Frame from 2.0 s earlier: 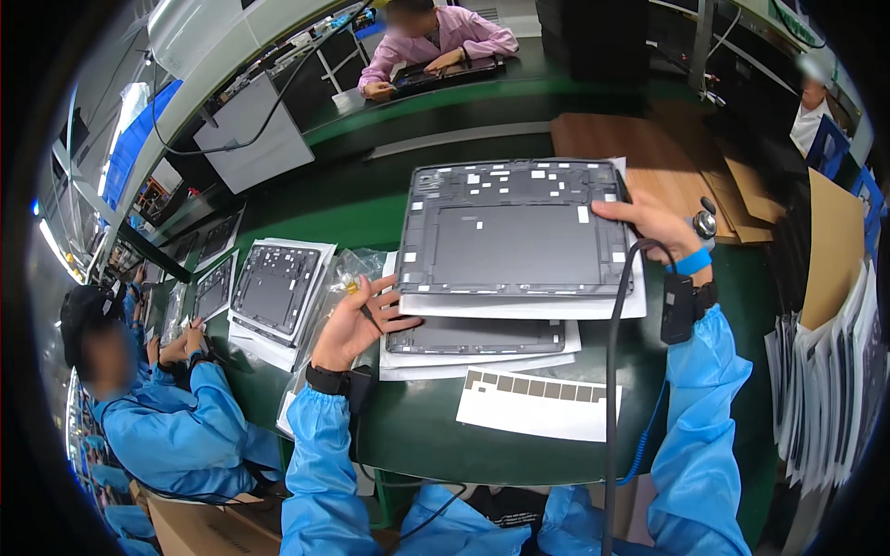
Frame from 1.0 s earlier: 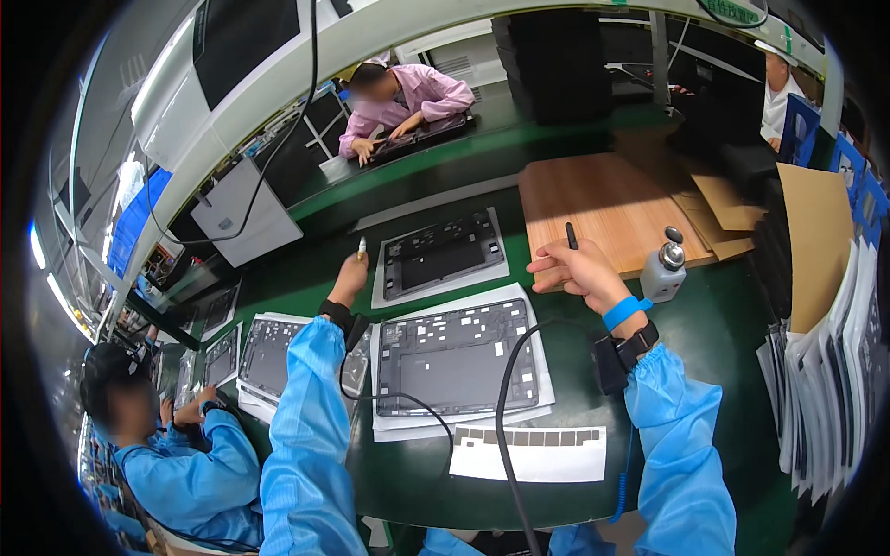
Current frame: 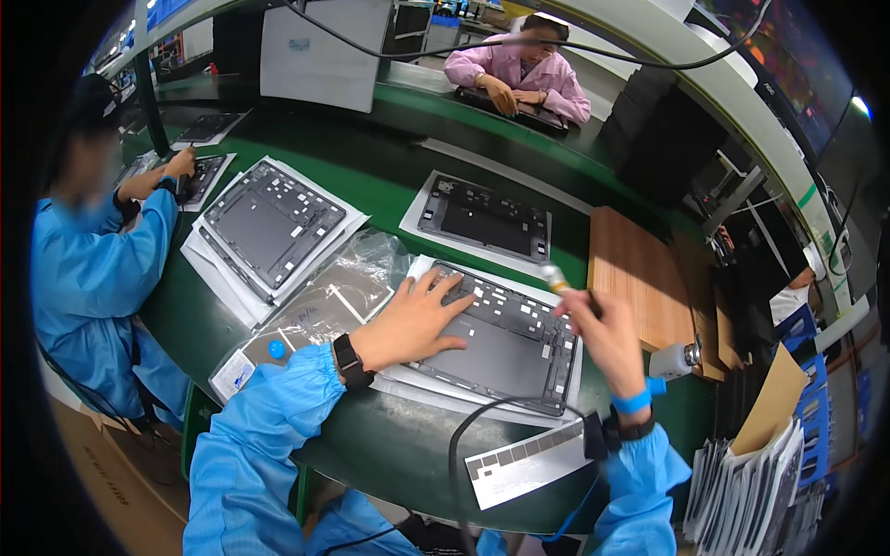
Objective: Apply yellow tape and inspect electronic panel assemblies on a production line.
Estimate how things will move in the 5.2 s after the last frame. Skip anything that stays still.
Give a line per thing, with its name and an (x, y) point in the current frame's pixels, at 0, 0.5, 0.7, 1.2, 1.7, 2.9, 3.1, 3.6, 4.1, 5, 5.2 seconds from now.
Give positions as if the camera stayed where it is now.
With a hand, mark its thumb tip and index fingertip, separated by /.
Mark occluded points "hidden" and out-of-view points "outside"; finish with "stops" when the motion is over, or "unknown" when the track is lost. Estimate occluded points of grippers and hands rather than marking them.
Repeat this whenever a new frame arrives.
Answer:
black tweezers: (592, 304) (523, 283) (524, 281) (616, 438) (554, 477) (534, 447) (540, 447) (538, 445) (535, 444) (608, 317) (605, 322)
small yellow tool with white tip: (556, 281) (494, 288) (495, 286) (598, 423) (541, 457) (479, 492) (480, 493) (480, 495) (480, 493) (569, 301) (548, 324)
left hand: (467, 343)/(477, 296) (469, 340)/(474, 299) (471, 339)/(475, 298) (465, 340)/(468, 294) (436, 506)/(465, 458) (458, 497)/(448, 489) (459, 497)/(448, 490) (456, 498)/(447, 491) (458, 498)/(446, 491) (555, 306)/(558, 301) (536, 321)/(552, 313)
right hand: (567, 294)/(560, 317) (505, 283)/(517, 307) (504, 281)/(516, 306) (589, 445)/(602, 438) (535, 483)/(551, 481) (516, 446)/(518, 442) (525, 444)/(525, 441) (520, 440)/(520, 438) (519, 440)/(519, 439) (596, 311)/(591, 317) (593, 314)/(588, 322)

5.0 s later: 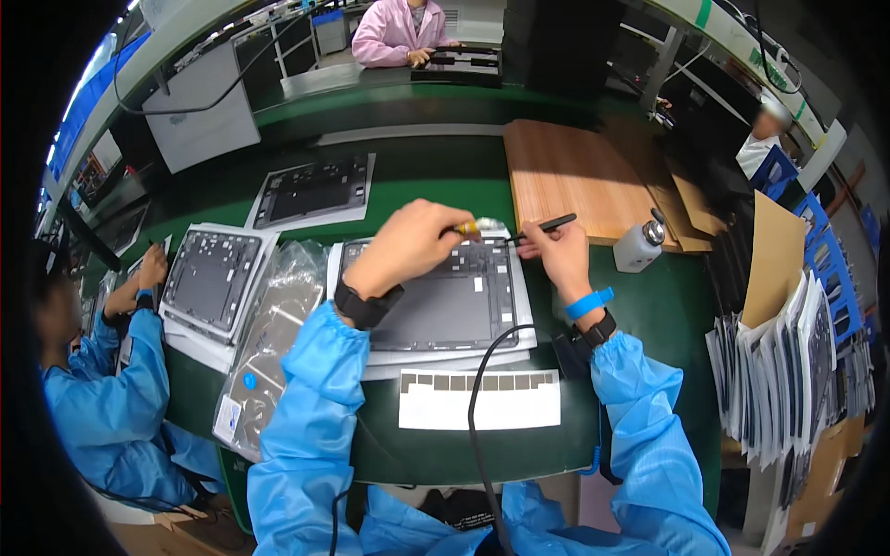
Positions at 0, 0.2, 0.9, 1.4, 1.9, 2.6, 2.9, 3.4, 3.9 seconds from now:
gray panel on white liner: (431, 295) (431, 295) (431, 295) (431, 295) (431, 295) (429, 287) (437, 271) (380, 184) (358, 185)
black tweezers: (545, 227) (544, 233) (540, 239) (536, 236) (527, 240) (514, 247) (539, 239) (547, 234) (490, 354)
small yellow tool with white tip: (478, 227) (479, 257) (483, 271) (492, 271) (421, 284) (333, 299) (315, 275) (305, 168) (419, 316)
left hand: (464, 237)/(468, 231) (464, 259)/(479, 245) (466, 269)/(482, 255) (468, 269)/(492, 250) (371, 266)/(399, 235) (330, 308)/(325, 307) (326, 270)/(336, 276) (314, 171)/(314, 177) (453, 363)/(409, 304)
right hand: (528, 225)/(528, 232) (526, 229)/(526, 239) (523, 233)/(523, 240) (521, 232)/(523, 239) (485, 263)/(505, 265) (508, 246)/(521, 248) (519, 230)/(528, 236) (535, 223)/(520, 231) (434, 347)/(432, 329)

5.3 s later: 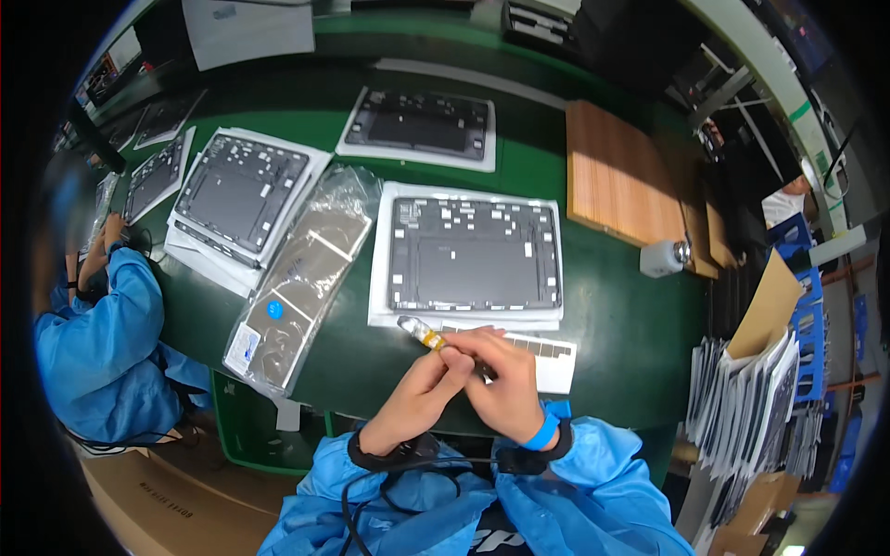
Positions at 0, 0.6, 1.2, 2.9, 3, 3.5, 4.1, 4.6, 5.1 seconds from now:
gray panel on white liner: (474, 253) (474, 253) (474, 253) (474, 253) (474, 253) (474, 253) (478, 253) (479, 230) (458, 126)
black tweezers: (484, 370) (521, 360) (507, 354) (578, 221) (580, 220) (578, 219) (570, 237) (586, 225) (559, 239)
small yellow tool with white tip: (424, 334) (464, 418) (470, 416) (520, 253) (520, 254) (523, 252) (437, 231) (363, 218) (397, 85)
white sheet of gray stickers: (517, 360) (516, 362) (516, 355) (467, 373) stops
left hand: (460, 352)/(478, 340) (440, 403)/(462, 376) (449, 403)/(471, 377) (525, 240)/(532, 227) (524, 239)/(534, 221) (527, 240)/(541, 216) (425, 230)/(433, 206) (384, 216)/(380, 208) (407, 99)/(412, 103)
right hand: (462, 354)/(451, 327) (504, 356)/(502, 355) (492, 351)/(495, 346) (573, 212)/(571, 216) (570, 214)/(569, 217) (568, 213)/(568, 216) (555, 233)/(562, 237) (572, 214)/(573, 219) (504, 336)/(508, 322)

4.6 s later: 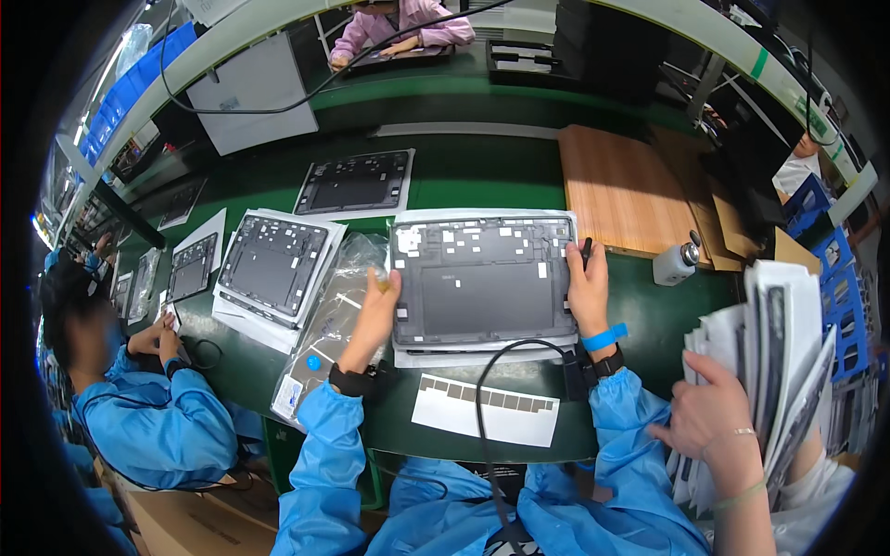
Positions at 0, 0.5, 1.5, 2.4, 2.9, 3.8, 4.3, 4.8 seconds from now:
gray panel on white liner: (483, 278) (460, 180) (453, 185) stops
black tweezers: (585, 253) (558, 273) (479, 326) hidden hidden hidden hidden hidden
small yellow tool with white tip: (381, 281) (397, 153) (458, 302) (405, 347) (447, 413) (496, 467) hidden hidden
left hand: (397, 277)/(396, 270) (408, 163)/(414, 166) (459, 373)/(419, 316) (425, 353)/(436, 337) (433, 409)/(461, 383) (489, 460)/(513, 442) (376, 409)/(402, 405) (343, 394)/(351, 391)
right hand: (569, 246)/(573, 250) (515, 372)/(519, 358) (459, 326)/(456, 327) (470, 497)/(480, 489) (547, 327)/(553, 333) (565, 470)/(560, 474) (542, 463)/(536, 466) (535, 462)/(531, 461)

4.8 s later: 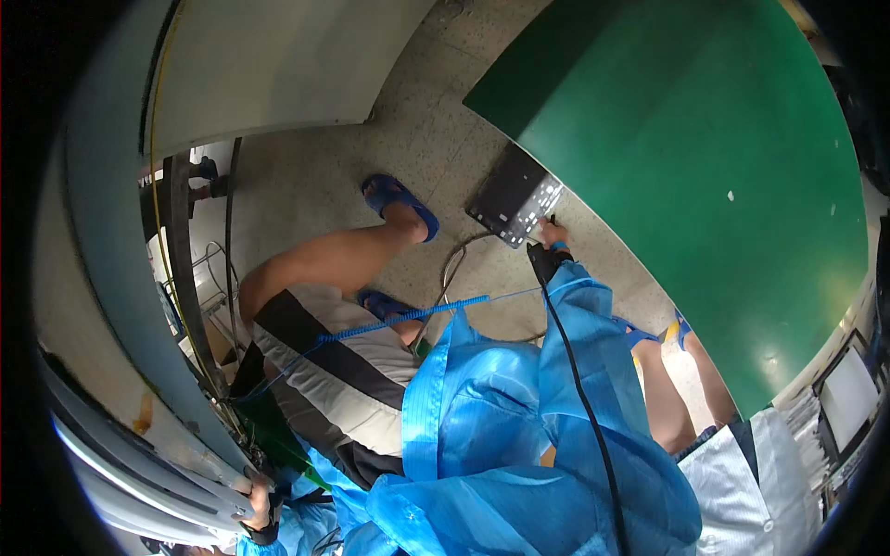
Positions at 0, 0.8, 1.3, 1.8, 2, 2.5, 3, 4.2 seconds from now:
bare gray panel: (515, 195) (428, 203) (460, 200) (470, 261) (509, 454) hidden hidden hidden
small yellow tool with white tip: hidden hidden hidden hidden (221, 514) outside (152, 533) hidden
left hand: (243, 482)/(234, 484) (238, 486)/(220, 490) (222, 470)/(200, 474) (224, 461)/(202, 466) (228, 476)/(225, 490) unknown
right hand: (530, 206)/(528, 207) (533, 267)/(546, 272) (488, 221)/(504, 214) (474, 261)/(469, 270) (540, 377)/(534, 368) unknown

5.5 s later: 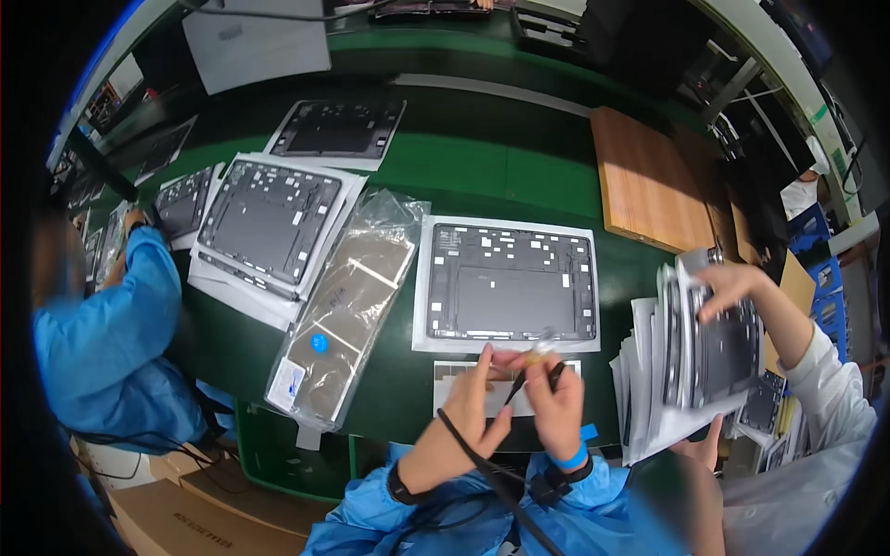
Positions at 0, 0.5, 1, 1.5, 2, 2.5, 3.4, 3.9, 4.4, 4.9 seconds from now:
black tweezers: (535, 379) (540, 238) (540, 253) (540, 406) (488, 381) (489, 380) (606, 336) (591, 283) (587, 283) (584, 283)
small yellow tool with white tip: (537, 353) (506, 239) (496, 246) (436, 445) (453, 427) (453, 426) (454, 367) (506, 330) (509, 313) (520, 307)
white sheet of gray stickers: (501, 388) (501, 388) (501, 388) (501, 388) (504, 393) (499, 392) (496, 410) stops
left hand: (497, 409)/(472, 348) (442, 370)/(451, 337) (438, 372)/(438, 334) (426, 426)/(443, 407) (428, 415)/(456, 390) (426, 417)/(460, 388) (422, 370)/(452, 332) (474, 323)/(500, 313) (506, 302)/(533, 275) (525, 296)/(542, 271)
right hand: (511, 374)/(506, 369) (513, 241)/(520, 252) (513, 266)/(524, 271) (526, 392)/(516, 398) (473, 379)/(474, 374) (476, 375)/(477, 373) (606, 327)/(597, 329) (585, 270)/(579, 276) (579, 271)/(574, 277) (575, 272)/(571, 277)

